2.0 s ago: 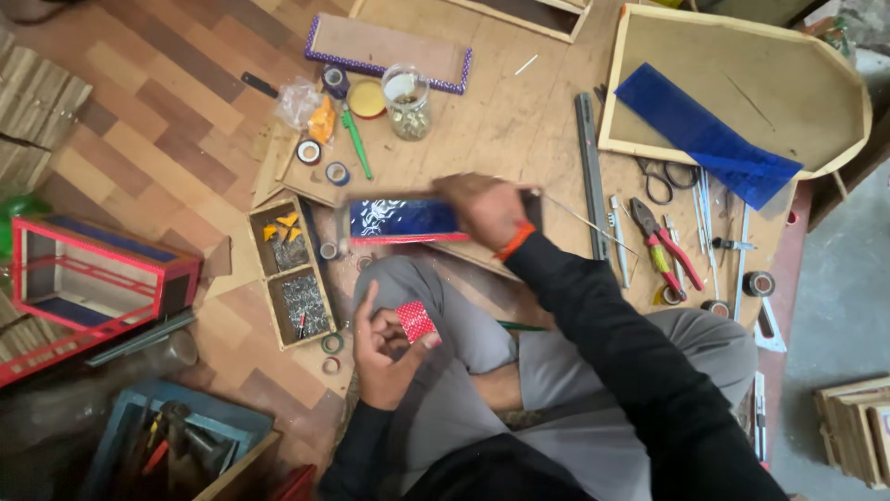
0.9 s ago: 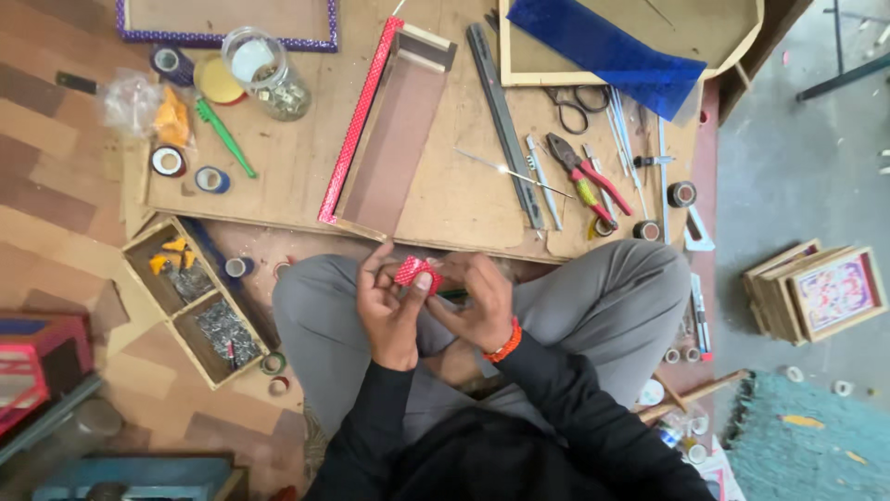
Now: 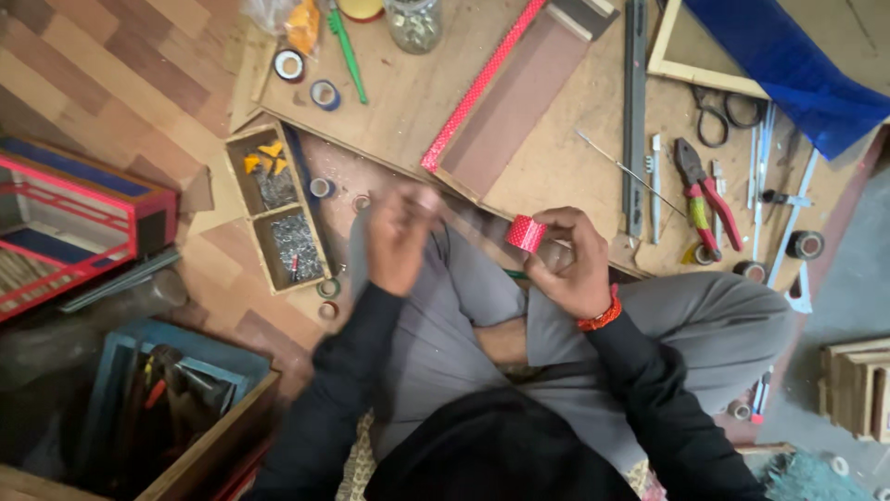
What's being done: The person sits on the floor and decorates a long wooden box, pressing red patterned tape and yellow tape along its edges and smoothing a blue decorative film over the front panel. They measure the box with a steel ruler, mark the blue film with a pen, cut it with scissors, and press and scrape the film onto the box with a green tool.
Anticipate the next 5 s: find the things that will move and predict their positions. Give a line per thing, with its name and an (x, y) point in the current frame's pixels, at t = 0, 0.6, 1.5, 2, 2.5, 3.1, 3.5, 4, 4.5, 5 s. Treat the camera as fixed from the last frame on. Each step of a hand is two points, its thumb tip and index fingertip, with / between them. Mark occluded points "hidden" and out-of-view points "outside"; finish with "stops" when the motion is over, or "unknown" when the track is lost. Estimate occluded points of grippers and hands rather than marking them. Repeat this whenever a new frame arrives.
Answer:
red polka-dot tape roll: (526, 234) (557, 316) (396, 323) (322, 326) (303, 331) stops
shiny red tape roll: (363, 203) (363, 203) (363, 203) (363, 203) (363, 203) (342, 201) (324, 198) (542, 284) (521, 247) (519, 233)
left hand: (425, 197)/(428, 194) (556, 317)/(563, 296) (516, 322)/(506, 261) (339, 324)/(308, 299) (298, 331)/(266, 313) (376, 185)/(365, 183) (350, 201)/(318, 185) (552, 298)/(528, 262) (453, 186)/(443, 190) (453, 175)/(445, 176)
right hand: (532, 256)/(543, 222) (609, 378)/(640, 368) (824, 380)/(842, 370) unknown

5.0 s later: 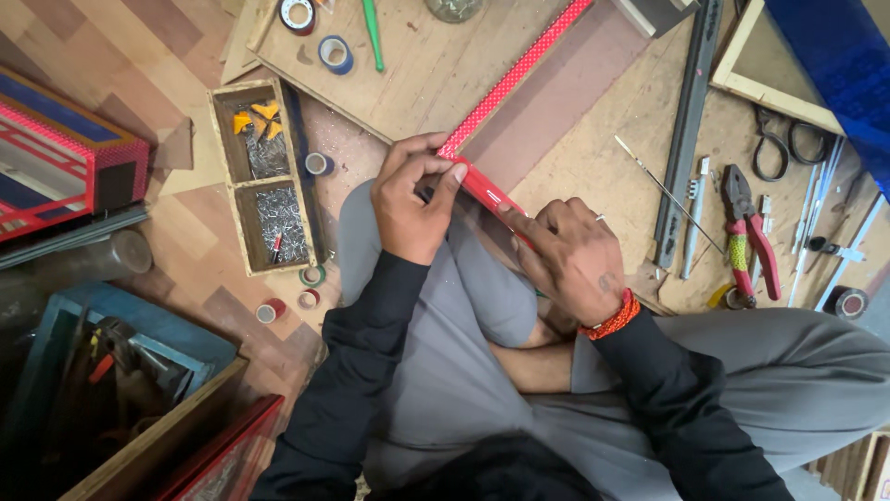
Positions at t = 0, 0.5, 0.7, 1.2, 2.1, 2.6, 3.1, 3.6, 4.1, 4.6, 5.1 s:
long wooden box with blue panel and red trim: (559, 86) (561, 88) (562, 82) (560, 86) (558, 82) (558, 82) (552, 62) (544, 72) (546, 79) (555, 91) (552, 117)
shiny red tape roll: (524, 244) (520, 242) (515, 242) (520, 241) (533, 240) (516, 249) (520, 284) (511, 273) (499, 259) (496, 257) (569, 211)
long thin metal blade: (667, 193) (667, 193) (667, 193) (667, 193) (618, 120) (626, 163) (635, 204) (623, 212) (629, 213) (673, 194) (634, 220)
left hand: (459, 165)/(449, 164) (462, 165)/(437, 144) (485, 181)/(433, 121) (499, 216)/(460, 161) (535, 240)/(471, 171) (538, 267)/(478, 179) (538, 301)/(503, 214) (530, 290)/(475, 203) (520, 281)/(444, 177) (511, 274)/(435, 179) (580, 230)/(528, 134)
right hand: (517, 245)/(497, 209) (514, 247)/(499, 212) (514, 247)/(500, 210) (513, 262)/(502, 205) (527, 201)/(512, 198) (564, 176)/(556, 160) (467, 173)/(458, 115) (485, 202)/(476, 152) (474, 211)/(455, 157) (569, 177)/(583, 140) (678, 153)/(694, 116)

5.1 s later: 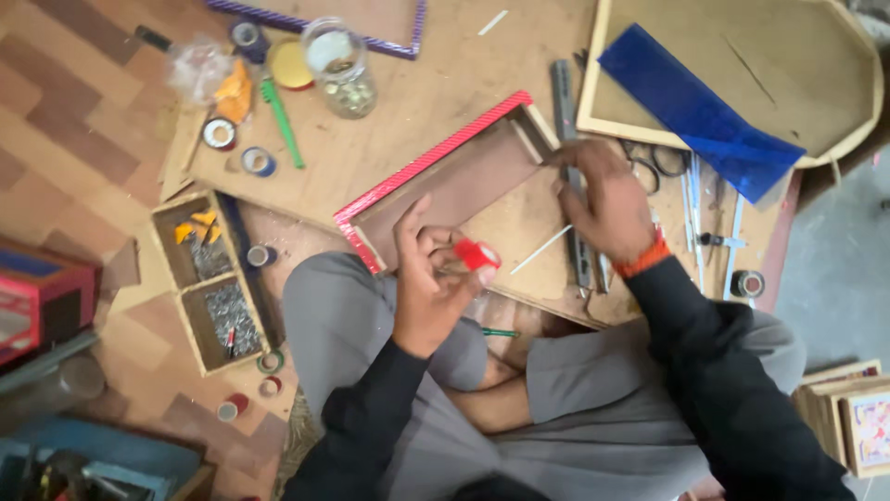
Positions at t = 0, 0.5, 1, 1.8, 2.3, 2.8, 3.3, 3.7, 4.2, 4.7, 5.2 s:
long wooden box with blue panel and red trim: (448, 181) (443, 185) (437, 190) (438, 188) (431, 182) (417, 184) (415, 185) (416, 188) stops
shiny red tape roll: (477, 256) (565, 190) (574, 185) (568, 187) (567, 189) (532, 236) (532, 241) (538, 243) (541, 243) (539, 245) (519, 262)
long thin metal blade: (542, 248) (542, 248) (542, 248) (542, 248) (542, 248) (542, 248) (575, 229) (606, 207) (652, 175) (701, 183) (664, 178)
left hand: (490, 270)/(428, 200) (543, 164)/(509, 112) (528, 113)/(530, 71) (529, 113)/(527, 63) (526, 111)/(518, 51) (529, 197)/(534, 157) (537, 226)/(528, 165) (541, 231)/(528, 166) (548, 233)/(531, 164) (544, 251)/(534, 163) (526, 254)/(513, 187)
right hand: (555, 190)/(557, 160) (567, 196)/(584, 184) (568, 187)/(566, 161) (565, 190)/(560, 160) (560, 198)/(557, 164) (530, 256)/(534, 201) (561, 276)/(538, 255) (566, 303)/(545, 286) (574, 204)/(554, 195) (610, 200)/(595, 190) (538, 152)/(539, 128)

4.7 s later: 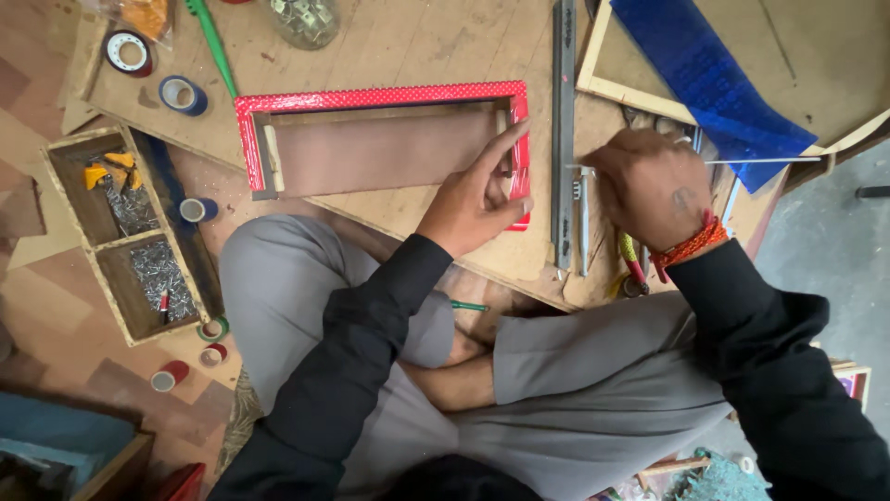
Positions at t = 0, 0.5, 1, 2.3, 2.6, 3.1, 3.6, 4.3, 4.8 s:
long wooden box with blue panel and red trim: (381, 142) (387, 138) (386, 136) (384, 137) (392, 129) (416, 145) (414, 143) (494, 189) (441, 159)
shiny red tape roll: (517, 216) (494, 234) (492, 233) (492, 233) (487, 231) (219, 167) (214, 128) stops
long thin metal blade: (702, 161) (662, 151) (660, 151) (645, 154) (660, 150) (660, 148) (651, 154) stops
left hand: (522, 224)/(520, 121) (501, 226)/(494, 149) (459, 182)/(476, 164) (470, 171)/(508, 147) (488, 230)/(501, 176) (250, 181)/(207, 153) (238, 145)/(221, 104) (525, 313)/(549, 227) (471, 245)/(457, 227)
right hand: (601, 173)/(586, 160) (527, 108)/(531, 79) (524, 132)/(533, 80) (533, 122)/(533, 108) (493, 97)/(491, 50) (513, 133)/(514, 116) (469, 236)/(486, 205) (515, 283)/(587, 209) (606, 259)/(599, 255)

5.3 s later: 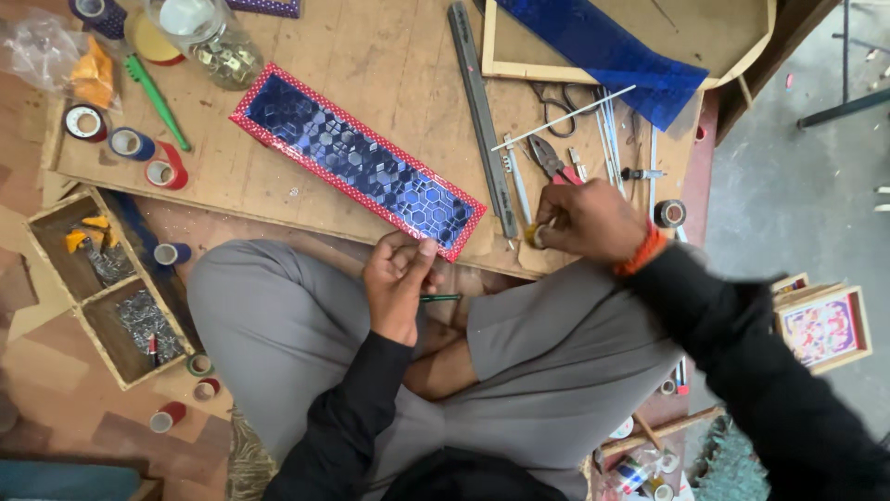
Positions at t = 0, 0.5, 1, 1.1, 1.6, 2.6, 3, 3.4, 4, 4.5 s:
yellow tape roll: (537, 235) (487, 277) (475, 276) (479, 271) (469, 264) (477, 265) (470, 263) (470, 263) (468, 263) (486, 238)
long thin metal blade: (563, 118) (563, 118) (563, 118) (563, 118) (563, 118) (563, 118) (563, 118) (549, 123) (478, 194) (481, 198)
left hand: (427, 247)/(416, 239) (480, 291)/(473, 268) (344, 181)/(337, 183) (271, 129)/(263, 132) (254, 121)/(248, 120) (403, 201)/(289, 143) (453, 244)/(420, 190) (407, 219)/(401, 193) (439, 269)/(444, 251) (438, 277)/(440, 259)
right hand: (550, 235)/(549, 220) (497, 286)/(510, 265) (466, 284)/(471, 271) (470, 278)/(478, 266) (468, 273)/(455, 253) (464, 267)/(460, 255) (525, 177)/(518, 154) (529, 146)/(521, 137) (471, 277)/(478, 245) (481, 248)/(488, 233)

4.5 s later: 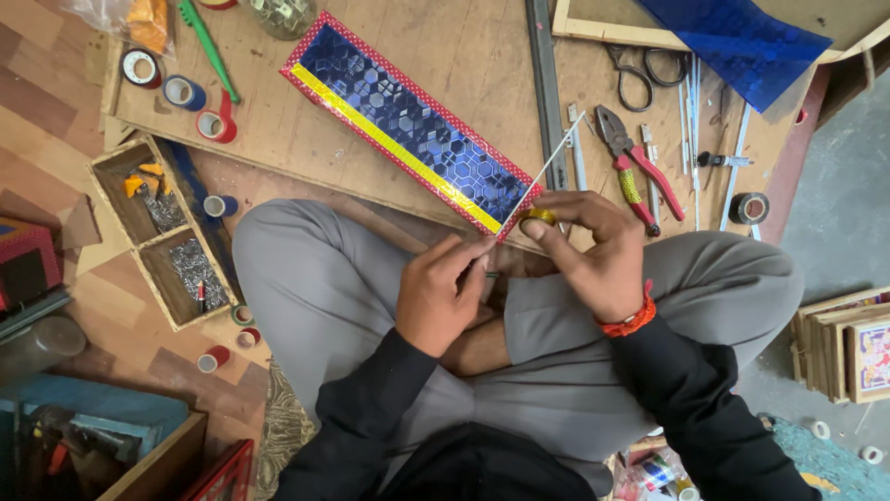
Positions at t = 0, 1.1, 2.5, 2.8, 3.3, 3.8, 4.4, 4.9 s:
yellow tape roll: (540, 218) (541, 240) hidden hidden hidden hidden hidden (543, 208)
long thin metal blade: (540, 174) (444, 183) outside outside (295, 4) (295, 5) (417, 91) (523, 165)
left hand: (483, 256)/(487, 237) (443, 239)/(456, 216) (314, 43)/(304, 39) (318, 45)/(302, 45) (319, 41)/(304, 43) (321, 43)/(303, 44) (439, 117)/(372, 17) (470, 229)/(487, 169)
right hand: (532, 229)/(542, 213) (534, 251)/(549, 226) (538, 221)/(526, 201) (539, 221)/(526, 198) (545, 218)/(531, 198) (543, 220)/(529, 201) (539, 215)/(528, 202) (531, 213)/(546, 204)

